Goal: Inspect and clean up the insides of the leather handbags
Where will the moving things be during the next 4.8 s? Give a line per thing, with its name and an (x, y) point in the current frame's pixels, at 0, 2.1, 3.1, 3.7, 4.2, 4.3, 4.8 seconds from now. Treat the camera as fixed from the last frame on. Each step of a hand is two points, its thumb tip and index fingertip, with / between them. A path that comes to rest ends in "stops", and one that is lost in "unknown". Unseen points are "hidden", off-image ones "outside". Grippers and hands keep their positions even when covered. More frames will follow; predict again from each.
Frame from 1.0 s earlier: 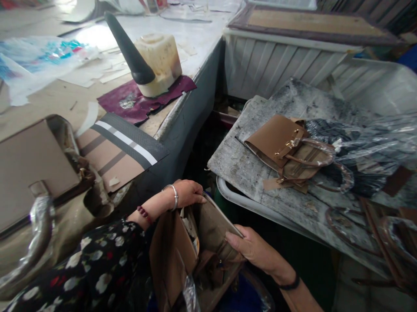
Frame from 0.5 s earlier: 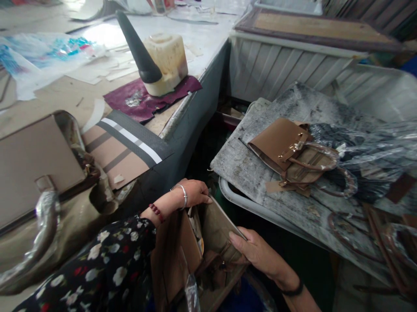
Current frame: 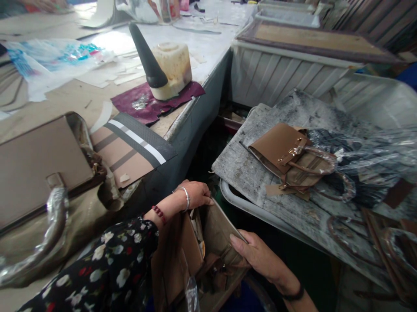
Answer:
brown leather handbag with olive lining: (201, 256) (220, 241) (212, 242) (211, 245) (211, 242) (211, 241) (206, 242)
left hand: (213, 203)/(204, 203) (226, 198)/(217, 195) (215, 197)/(206, 203) (216, 199)/(206, 204) (216, 197)/(206, 204) (217, 196)/(207, 203) (209, 199)/(204, 205)
right hand: (231, 238)/(228, 249) (240, 228)/(247, 239) (228, 209)/(231, 219) (229, 207)/(230, 219) unknown

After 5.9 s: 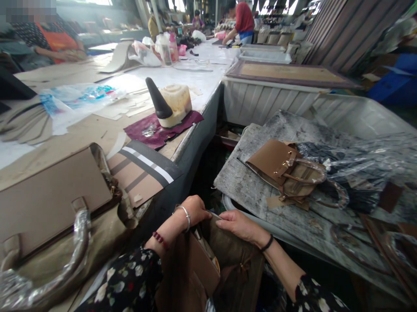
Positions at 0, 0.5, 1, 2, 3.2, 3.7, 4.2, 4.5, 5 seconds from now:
brown leather handbag with olive lining: (211, 263) (212, 262) (207, 260) (203, 260) (207, 262) (209, 260) (210, 260) (212, 259) (212, 258)
left hand: (210, 215)/(205, 218) (210, 213)/(206, 217) (197, 215)/(190, 220) (190, 209)/(184, 217) (192, 210)/(187, 219) stops
right hand: (216, 225)/(222, 230) (213, 213)/(223, 222) (206, 210)/(210, 222) (204, 211)/(210, 225) (206, 218)/(212, 225) (211, 209)/(210, 214) (220, 196)/(219, 208) (213, 206)/(213, 211) (222, 199)/(222, 211)

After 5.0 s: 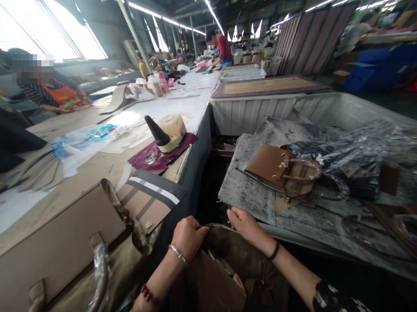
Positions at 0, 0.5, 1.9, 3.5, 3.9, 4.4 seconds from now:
right hand: (227, 211)/(229, 223) (212, 219)/(222, 227) (218, 235)/(225, 239) unknown

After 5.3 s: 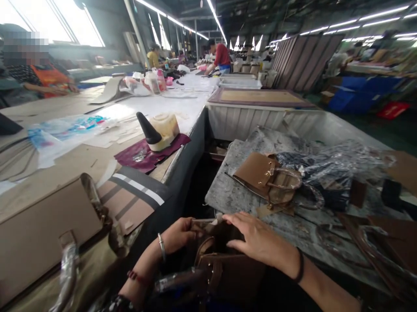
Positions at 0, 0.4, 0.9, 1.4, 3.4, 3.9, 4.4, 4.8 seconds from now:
brown leather handbag with olive lining: (222, 269) (216, 260) (224, 270) (219, 277) outside (226, 301) (221, 290) (219, 289)
thin whitish paper strip: hidden hidden hidden (221, 269) hidden outside hidden hidden
left hand: (205, 239)/(208, 235) (192, 240)/(196, 237) (186, 267)/(197, 259) (182, 270)/(191, 265) outside/(194, 297) unknown
right hand: (231, 244)/(222, 218) (220, 234)/(222, 233) (205, 250)/(219, 277) (218, 272)/(230, 285) unknown

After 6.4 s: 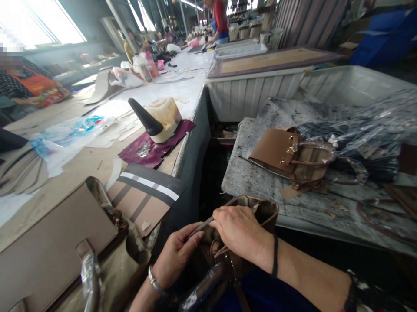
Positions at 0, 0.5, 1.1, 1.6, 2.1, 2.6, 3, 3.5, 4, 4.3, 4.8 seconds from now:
left hand: (205, 234)/(211, 224) (205, 232)/(212, 233) (207, 230)/(213, 225) (213, 231)/(216, 242) (214, 234)/(217, 241) (216, 233)/(218, 242) (217, 238)/(219, 249) (230, 224)/(225, 234) (229, 230)/(225, 240) (231, 232)/(226, 243) (231, 235)/(229, 240)
right hand: (214, 220)/(218, 226) (212, 219)/(215, 226) (214, 218)/(218, 224) (221, 222)/(227, 227) (228, 215)/(233, 219) (229, 215)/(228, 204) (227, 216)/(227, 219) (233, 218)/(230, 211) (240, 214)/(238, 201) (239, 212)/(233, 211) (235, 215)/(234, 218)

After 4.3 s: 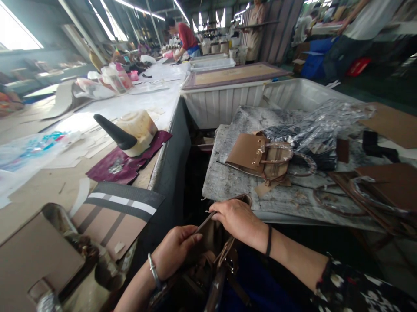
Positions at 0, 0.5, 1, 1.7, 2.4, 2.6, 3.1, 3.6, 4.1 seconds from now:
brown leather handbag with olive lining: (210, 253) (209, 253) (210, 257) (230, 261) (224, 251) (221, 252) (218, 260) (217, 260) (215, 265)
left hand: (206, 236)/(205, 247) (207, 239)/(207, 244) (206, 222)/(207, 230) (199, 227)/(209, 220) (214, 216)/(220, 218) (212, 215)/(218, 217) (209, 216)/(214, 216) (208, 218)/(214, 214) (216, 215)/(221, 211)
right hand: (215, 215)/(210, 215) (211, 218)/(211, 221) (230, 224)/(228, 192) (256, 221)/(239, 221) (221, 216)/(213, 201) (219, 213)/(212, 206) (215, 209)/(210, 211) (213, 212)/(211, 213) (215, 212)/(212, 214)

